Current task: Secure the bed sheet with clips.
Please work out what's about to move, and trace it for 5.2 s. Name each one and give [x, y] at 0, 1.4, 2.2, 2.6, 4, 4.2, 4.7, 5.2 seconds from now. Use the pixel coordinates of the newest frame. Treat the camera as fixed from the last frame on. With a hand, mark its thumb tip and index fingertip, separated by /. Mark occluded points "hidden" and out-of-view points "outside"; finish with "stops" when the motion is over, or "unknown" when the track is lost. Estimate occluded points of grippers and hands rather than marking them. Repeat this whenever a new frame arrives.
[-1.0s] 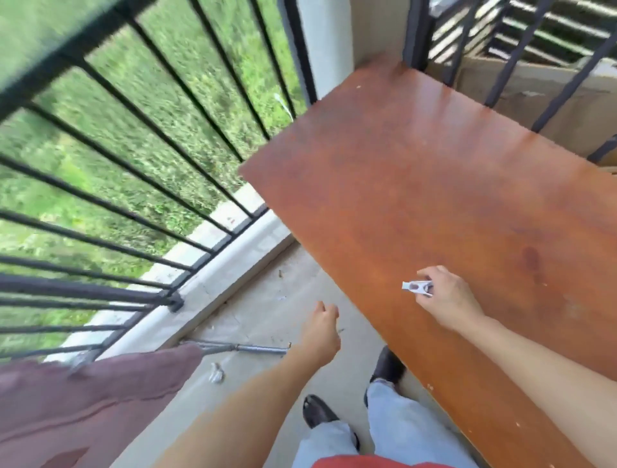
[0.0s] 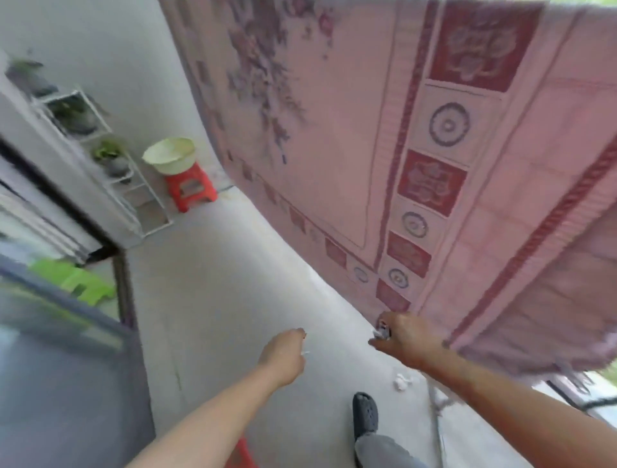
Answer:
gray plastic clip: [382, 332] [188, 131] [151, 51] outside outside outside outside outside
gray plastic clip: [305, 353] [134, 143] [121, 80] [141, 31] [161, 7] stops
pink patterned bed sheet: [415, 164] [415, 164] [415, 164] [415, 164] [148, 4] [148, 4] [154, 9] [155, 10]
left hand: [296, 352]/[303, 337] [128, 143]/[134, 138] [121, 79]/[122, 79] [142, 32]/[144, 32] [165, 4]/[164, 6] stops
right hand: [368, 340]/[378, 330] [188, 129]/[186, 129] [150, 49]/[149, 48] outside outside outside outside outside

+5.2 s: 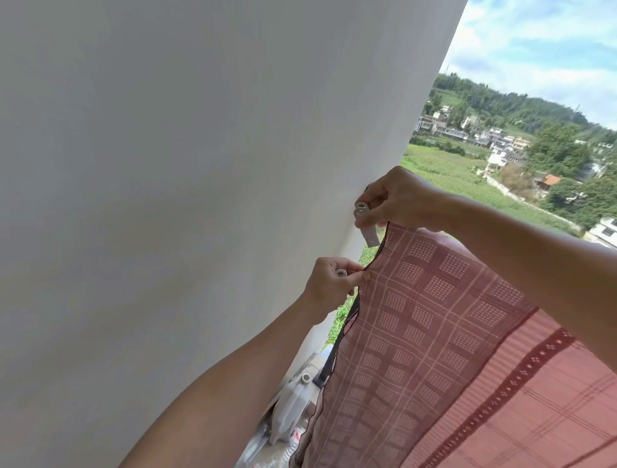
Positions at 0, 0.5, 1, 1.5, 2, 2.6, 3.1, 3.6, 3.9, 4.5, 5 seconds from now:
gray plastic clip: [367, 225] [379, 255] [369, 249] stops
gray plastic clip: [341, 274] [337, 268] [307, 313] [294, 366] [332, 393] [377, 393] [343, 350] [316, 335] [313, 360] [318, 376] [313, 377]
pink patterned bed sheet: [463, 362] [461, 360] [460, 372] [460, 372] [460, 372] [449, 355] [428, 361] [419, 374] [414, 382] [408, 393] [423, 367]
left hand: [369, 273]/[365, 276] [365, 265]/[363, 267] [319, 313]/[317, 293] [297, 376]/[294, 381] [308, 430]/[309, 416] [342, 380]/[342, 370] [336, 382]/[327, 373] [324, 390]/[319, 396] [326, 387]/[323, 394] [313, 392]/[314, 390] [273, 434]/[276, 428]
right hand: [354, 226]/[355, 214] [360, 251]/[361, 242] [353, 226]/[354, 207] [329, 349]/[332, 345] [346, 380]/[348, 386] [388, 389]/[391, 396] [353, 357]/[359, 358] [306, 326]/[308, 324] [312, 359]/[310, 348] [314, 371]/[311, 361] [322, 368]/[307, 362]

